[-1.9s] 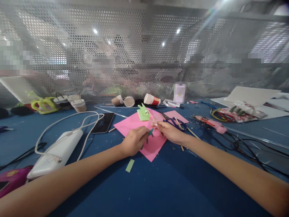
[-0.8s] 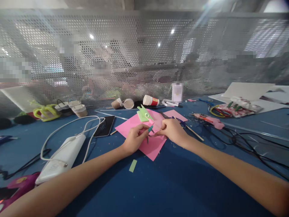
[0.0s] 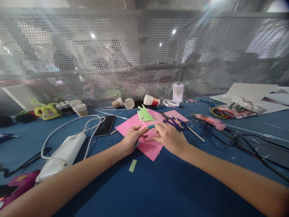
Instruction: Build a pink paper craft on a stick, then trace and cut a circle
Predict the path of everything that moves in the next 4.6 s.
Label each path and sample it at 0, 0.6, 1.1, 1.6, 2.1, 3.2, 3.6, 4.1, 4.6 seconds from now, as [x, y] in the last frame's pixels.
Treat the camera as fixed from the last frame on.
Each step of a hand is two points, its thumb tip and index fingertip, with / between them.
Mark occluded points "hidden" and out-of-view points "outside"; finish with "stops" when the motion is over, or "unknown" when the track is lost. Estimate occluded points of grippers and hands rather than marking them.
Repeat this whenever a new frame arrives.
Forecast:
wooden stick with green paper star: [150, 128] [151, 130] [149, 130] [147, 131] [147, 133] [149, 131] stops
pink paper strip: [146, 125] [145, 136] [145, 134] [144, 130] stops
left hand: [151, 128]/[148, 131] [153, 131]/[152, 132] [153, 131]/[151, 134] [156, 133]/[152, 135] [156, 133]/[151, 135] [156, 134]/[155, 132] [155, 134]/[153, 132] [154, 132]/[154, 129] [156, 133]/[152, 138]
right hand: [149, 137]/[155, 135] [152, 142]/[158, 138] [151, 142]/[152, 141] [155, 138]/[156, 137] [152, 141]/[153, 145] [153, 145]/[156, 145] [153, 141]/[159, 140] [152, 139]/[153, 140] [152, 145]/[158, 141]

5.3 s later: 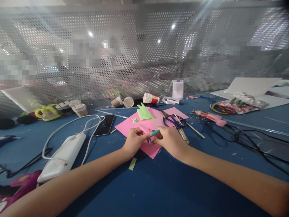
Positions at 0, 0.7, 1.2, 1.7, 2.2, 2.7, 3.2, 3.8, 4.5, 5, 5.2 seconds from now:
wooden stick with green paper star: [146, 129] [147, 126] [150, 123] [149, 127] [151, 125] [154, 124] [155, 123] [155, 123] [151, 125] [154, 123] [154, 122]
pink paper strip: [144, 127] [144, 123] [147, 123] [146, 126] [148, 123] [151, 119] [151, 118] [153, 119] [148, 122] [150, 117] [151, 117]
left hand: [155, 133]/[152, 136] [152, 128]/[149, 131] [153, 133]/[151, 128] [153, 133]/[150, 130] [153, 132]/[150, 129] [153, 132]/[154, 128] [151, 133]/[149, 117] [153, 134]/[152, 123] [152, 130]/[151, 130] [151, 130]/[151, 126] [151, 129]/[149, 123]
right hand: [152, 140]/[157, 140] [150, 134]/[153, 138] [156, 129]/[158, 138] [157, 129]/[159, 136] [157, 128]/[163, 139] [157, 131]/[157, 135] [159, 127]/[159, 131] [156, 131]/[158, 132] [153, 134]/[158, 135] [156, 131]/[160, 131] [156, 130]/[160, 130]

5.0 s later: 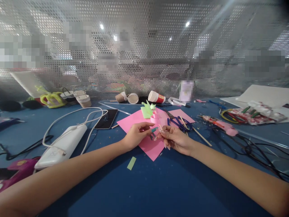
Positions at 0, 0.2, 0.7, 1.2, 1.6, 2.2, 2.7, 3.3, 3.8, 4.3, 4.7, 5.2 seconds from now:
wooden stick with green paper star: [158, 123] [158, 122] [158, 123] [158, 122] [158, 121] [159, 121] [159, 121] [162, 117] [165, 117] [165, 121] [163, 124] [165, 127]
pink paper strip: [155, 116] [156, 116] [155, 115] [155, 115] [155, 117] [155, 117] [154, 116] [157, 112] [159, 115] [160, 120] [158, 125] [158, 126]
left hand: [155, 130]/[155, 126] [154, 129]/[153, 122] [152, 126]/[148, 116] [154, 133]/[154, 126] [152, 126]/[151, 131] [153, 127]/[152, 131] [151, 129]/[154, 129] [150, 129]/[153, 121] [150, 131]/[157, 125] [150, 138]/[161, 136] [155, 146]/[165, 145] [154, 128]/[160, 126]
right hand: [160, 132]/[163, 133] [160, 131]/[164, 131] [160, 130]/[163, 132] [160, 129]/[163, 131] [163, 126]/[165, 130] [162, 126]/[164, 129] [162, 124]/[162, 131] [165, 122]/[165, 126] [172, 119]/[168, 120] [174, 122]/[172, 125] [172, 121]/[173, 128] [170, 122]/[170, 130]

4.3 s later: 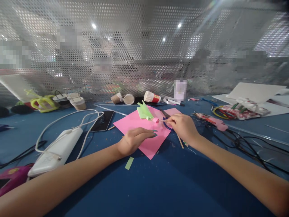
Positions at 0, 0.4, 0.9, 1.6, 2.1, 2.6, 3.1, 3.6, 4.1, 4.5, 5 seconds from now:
wooden stick with green paper star: [160, 121] [158, 123] [160, 126] [160, 122] [162, 118] [153, 132] [154, 135] [153, 135] [156, 126] [157, 123] [158, 120]
pink paper strip: [156, 120] [154, 125] [154, 126] [154, 121] [156, 127] [149, 130] [149, 134] [149, 137] [152, 128] [152, 121] [152, 118]
left hand: [146, 138]/[156, 135] [152, 145]/[161, 144] [149, 128]/[155, 126] [145, 128]/[148, 120] [156, 139]/[165, 133] [142, 122]/[149, 116] [142, 128]/[149, 120] [140, 134]/[152, 131] [148, 137]/[156, 125] [151, 132]/[148, 122] [149, 130]/[144, 125]
right hand: [169, 121]/[167, 124] [167, 120]/[168, 126] [165, 121]/[166, 128] [165, 120]/[169, 126] [173, 116]/[172, 125] [162, 127]/[162, 135] [163, 129]/[162, 135] [161, 130]/[161, 136] [161, 125]/[160, 128] [162, 123]/[166, 130] [161, 123]/[165, 128]

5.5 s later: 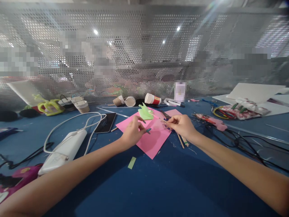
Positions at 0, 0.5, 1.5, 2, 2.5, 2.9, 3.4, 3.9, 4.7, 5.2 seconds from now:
wooden stick with green paper star: [161, 119] [165, 114] [151, 134] [162, 116] [170, 111] [164, 114] [164, 112] [147, 126] [142, 126] [152, 123]
pink paper strip: [157, 116] [162, 118] [148, 131] [152, 122] [152, 116] [144, 112] [146, 123] [133, 122] [143, 125] [142, 131]
left hand: [149, 130]/[144, 125] [158, 137]/[162, 132] [147, 127]/[150, 119] [150, 131]/[153, 131] [143, 118]/[146, 120] [131, 116]/[133, 113] [130, 116]/[135, 115] [148, 125]/[146, 128] [139, 121]/[147, 129] [147, 129]/[151, 130]
right hand: [163, 122]/[167, 126] [167, 119]/[171, 123] [160, 130]/[161, 136] [169, 119]/[170, 124] [173, 115]/[174, 119] [166, 118]/[168, 123] [168, 120]/[176, 124] [151, 130]/[154, 140] [145, 132]/[146, 145] [152, 129]/[162, 144]

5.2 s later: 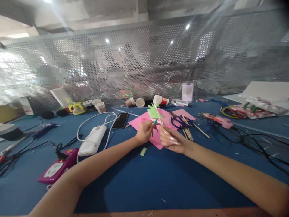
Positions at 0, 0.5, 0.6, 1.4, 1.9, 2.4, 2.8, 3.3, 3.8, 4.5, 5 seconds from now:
wooden stick with green paper star: [159, 118] [182, 103] [176, 110] [166, 125] [163, 127] [165, 125] [167, 118] [165, 123] [165, 127] [167, 127] [168, 117]
pink paper strip: [151, 125] [160, 122] [160, 122] [149, 122] [137, 120] [145, 108] [149, 134] [151, 137] [151, 138] [141, 145] [136, 145]
left hand: [156, 123]/[159, 125] [141, 116]/[138, 111] [148, 119]/[145, 109] [151, 126]/[160, 125] [150, 123]/[157, 119] [147, 111]/[144, 99] [148, 118]/[146, 111] [150, 122]/[150, 112] [150, 121]/[153, 116] [146, 116]/[154, 122] [150, 117]/[153, 119]
right hand: [159, 123]/[167, 135] [184, 103]/[187, 117] [177, 109]/[180, 121] [169, 120]/[166, 118] [163, 128]/[166, 126] [169, 127]/[167, 127] [170, 117]/[172, 124] [166, 123]/[168, 121] [167, 127]/[172, 123] [164, 131]/[167, 132] [168, 123]/[169, 127]

